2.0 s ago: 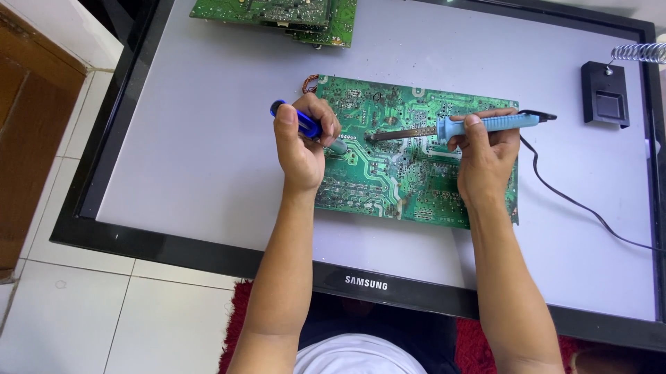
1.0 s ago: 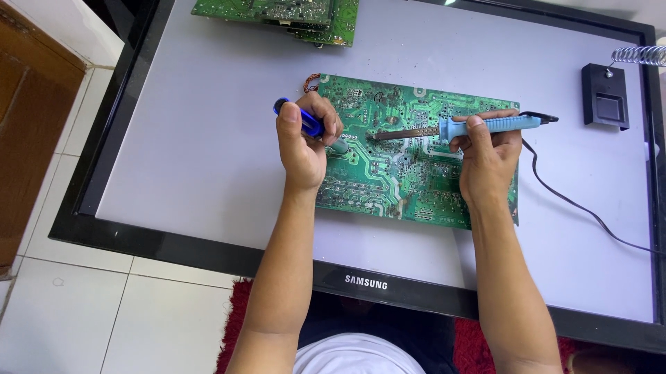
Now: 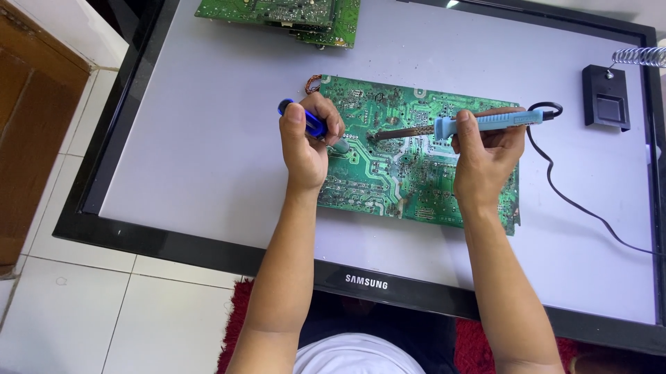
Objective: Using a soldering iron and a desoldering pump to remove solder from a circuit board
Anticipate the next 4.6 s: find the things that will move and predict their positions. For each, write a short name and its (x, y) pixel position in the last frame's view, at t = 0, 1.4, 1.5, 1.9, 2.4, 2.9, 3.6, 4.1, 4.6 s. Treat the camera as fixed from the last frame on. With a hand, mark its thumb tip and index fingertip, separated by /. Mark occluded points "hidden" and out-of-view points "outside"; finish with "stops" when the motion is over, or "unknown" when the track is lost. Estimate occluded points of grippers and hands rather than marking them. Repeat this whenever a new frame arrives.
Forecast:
light blue soldering iron: (458, 126) (453, 125) (453, 125) (457, 124) (457, 125) (458, 125) (466, 121) (479, 119) (481, 119)
blue desoldering pump: (314, 125) (329, 121) (328, 122) (317, 119) (321, 107) (330, 100) (335, 97) (347, 97) (352, 103)
left hand: (295, 102)/(333, 133) (323, 99)/(351, 135) (321, 102)/(346, 137) (292, 111)/(333, 128) (303, 92)/(333, 100) (333, 86)/(346, 67) (339, 85)/(349, 73) (368, 100)/(368, 71) (378, 100)/(374, 81)
right hand: (463, 111)/(484, 117) (455, 100)/(471, 111) (454, 100)/(470, 112) (463, 101)/(475, 114) (462, 100)/(476, 113) (466, 106)/(483, 111) (490, 101)/(494, 112) (505, 99)/(506, 110) (506, 98)/(509, 109)

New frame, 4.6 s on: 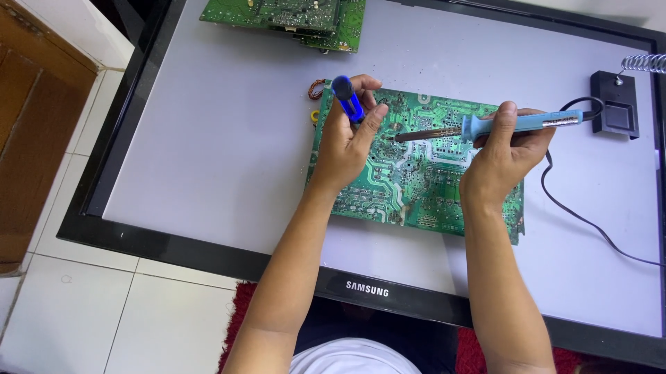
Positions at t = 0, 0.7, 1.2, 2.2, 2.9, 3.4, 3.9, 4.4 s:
light blue soldering iron: (486, 127) (469, 121) (464, 121) (463, 125) (462, 125) (461, 123) (458, 110) (466, 114)
blue desoldering pump: (355, 110) (314, 127) (329, 125) (334, 122) (328, 119) stops
left hand: (382, 108)/(378, 88) (268, 111)/(335, 137) (328, 107)/(362, 135) (349, 110)/(370, 118) (342, 107)/(361, 117) stops
right hand: (513, 106)/(515, 118) (497, 102)/(493, 112) (473, 104)/(486, 110) (470, 114)/(483, 112) (471, 112)/(483, 112) (469, 110)/(485, 112) (458, 101)/(474, 93) (476, 103)/(487, 103)

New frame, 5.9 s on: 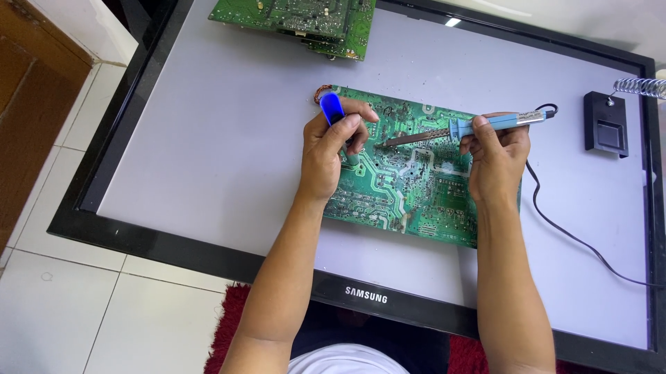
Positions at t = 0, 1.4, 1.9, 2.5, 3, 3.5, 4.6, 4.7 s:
light blue soldering iron: (468, 128) (463, 132) (449, 128) (437, 124) (457, 109) (469, 124) (461, 118) (462, 123)
left hand: (355, 117)/(374, 116) (357, 116)/(376, 116) (358, 115)/(377, 118) (360, 115)/(378, 120) (358, 115)/(377, 119) (353, 114)/(374, 117) (348, 110)/(366, 115) (337, 108)/(359, 109)
right hand: (480, 117)/(486, 118) (461, 120)/(486, 124) (444, 115)/(470, 112) (433, 112)/(454, 114) (454, 96)/(482, 85) (482, 116)/(487, 119) (463, 117)/(476, 108) (465, 119)/(478, 112)

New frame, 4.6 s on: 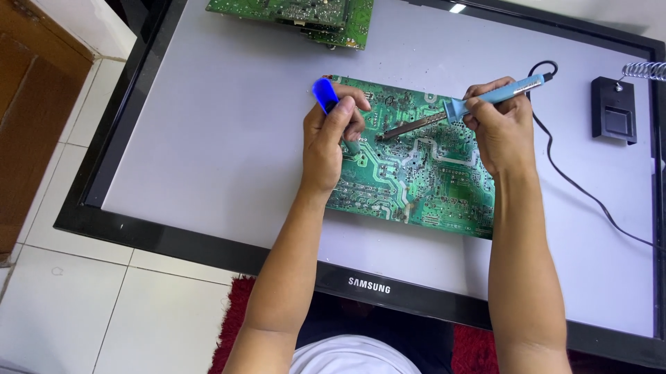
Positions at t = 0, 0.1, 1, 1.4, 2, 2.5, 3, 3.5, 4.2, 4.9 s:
light blue soldering iron: (464, 106) (465, 112) (467, 117) (469, 117) (495, 115) (471, 117) (469, 118) (469, 129) (457, 129) (451, 121)
blue desoldering pump: (335, 113) (330, 113) (345, 99) (350, 100) (371, 103) (325, 105) (338, 121) (355, 108) stops
left hand: (348, 99)/(367, 104) (336, 98)/(359, 98) (354, 84)/(368, 81) (359, 85)/(373, 83) (401, 103)/(394, 80) (328, 88)/(350, 94) (316, 99)/(356, 136) (363, 97)/(386, 114) (365, 100)/(384, 110) (367, 101)/(379, 114)
right hand: (465, 105)/(479, 95) (468, 107)/(481, 99) (473, 116)/(485, 109) (477, 116)/(488, 110) (503, 115)/(515, 109) (480, 113)/(493, 107) (475, 113)/(488, 107) (479, 137)/(490, 130) (458, 145)/(462, 140) (456, 136)/(454, 131)

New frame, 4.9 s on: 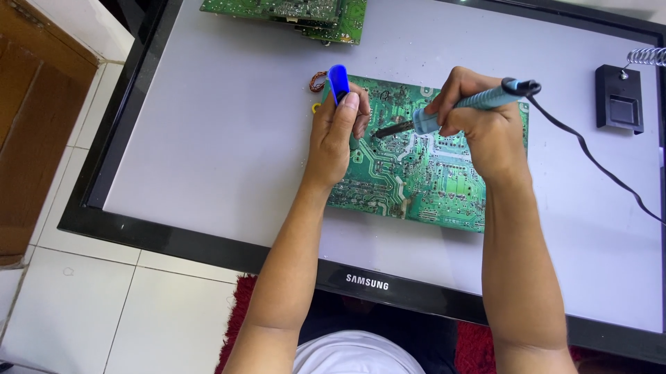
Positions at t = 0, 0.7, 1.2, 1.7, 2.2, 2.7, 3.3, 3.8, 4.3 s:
light blue soldering iron: (442, 114) (446, 121) (451, 123) (454, 122) (491, 112) (499, 100) (464, 100) stops
blue desoldering pump: (343, 103) (318, 104) (325, 96) (336, 95) (352, 96) (351, 98) (330, 119) (333, 109) (334, 110)
left hand: (355, 96)/(369, 109) (312, 90)/(337, 100) (317, 78)/(340, 85) (330, 77)/(352, 84) (358, 86)/(372, 93) (379, 93)/(375, 84) (300, 102)/(346, 136) (340, 97)/(360, 131) (344, 97)/(359, 123)
right hand: (448, 129)/(446, 124) (444, 138)/(450, 130) (447, 143)/(454, 133) (447, 137)/(457, 129) (492, 129)/(500, 115) (513, 104)/(516, 94) (488, 83)/(490, 82) stops

